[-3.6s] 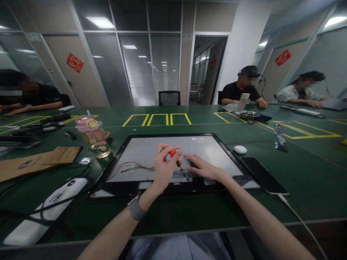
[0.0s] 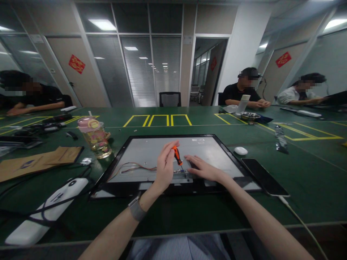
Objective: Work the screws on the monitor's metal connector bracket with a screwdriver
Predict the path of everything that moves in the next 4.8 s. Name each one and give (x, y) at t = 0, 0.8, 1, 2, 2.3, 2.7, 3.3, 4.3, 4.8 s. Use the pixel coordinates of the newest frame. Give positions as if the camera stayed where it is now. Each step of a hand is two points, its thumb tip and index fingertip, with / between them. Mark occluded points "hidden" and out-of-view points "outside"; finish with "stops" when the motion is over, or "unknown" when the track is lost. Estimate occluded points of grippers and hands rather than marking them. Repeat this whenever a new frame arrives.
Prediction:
left hand: (173, 150)/(179, 143) (174, 151)/(180, 148) (179, 152)/(180, 149) (175, 150)/(179, 143) (172, 150)/(179, 145) (174, 150)/(179, 146) (177, 151)/(178, 150) (175, 150)/(178, 146) (171, 149)/(177, 145)

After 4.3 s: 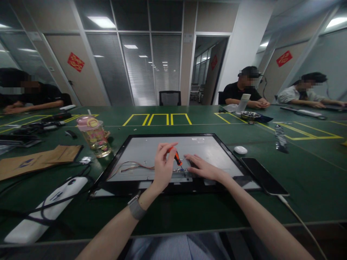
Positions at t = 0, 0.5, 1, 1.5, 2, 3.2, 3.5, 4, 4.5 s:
left hand: (174, 149)/(177, 145) (171, 148)/(177, 144) (170, 148)/(177, 145) (171, 148)/(177, 142) (173, 149)/(179, 142) (173, 149)/(180, 144) (180, 152)/(182, 149) (180, 152)/(180, 152) (176, 149)/(180, 146)

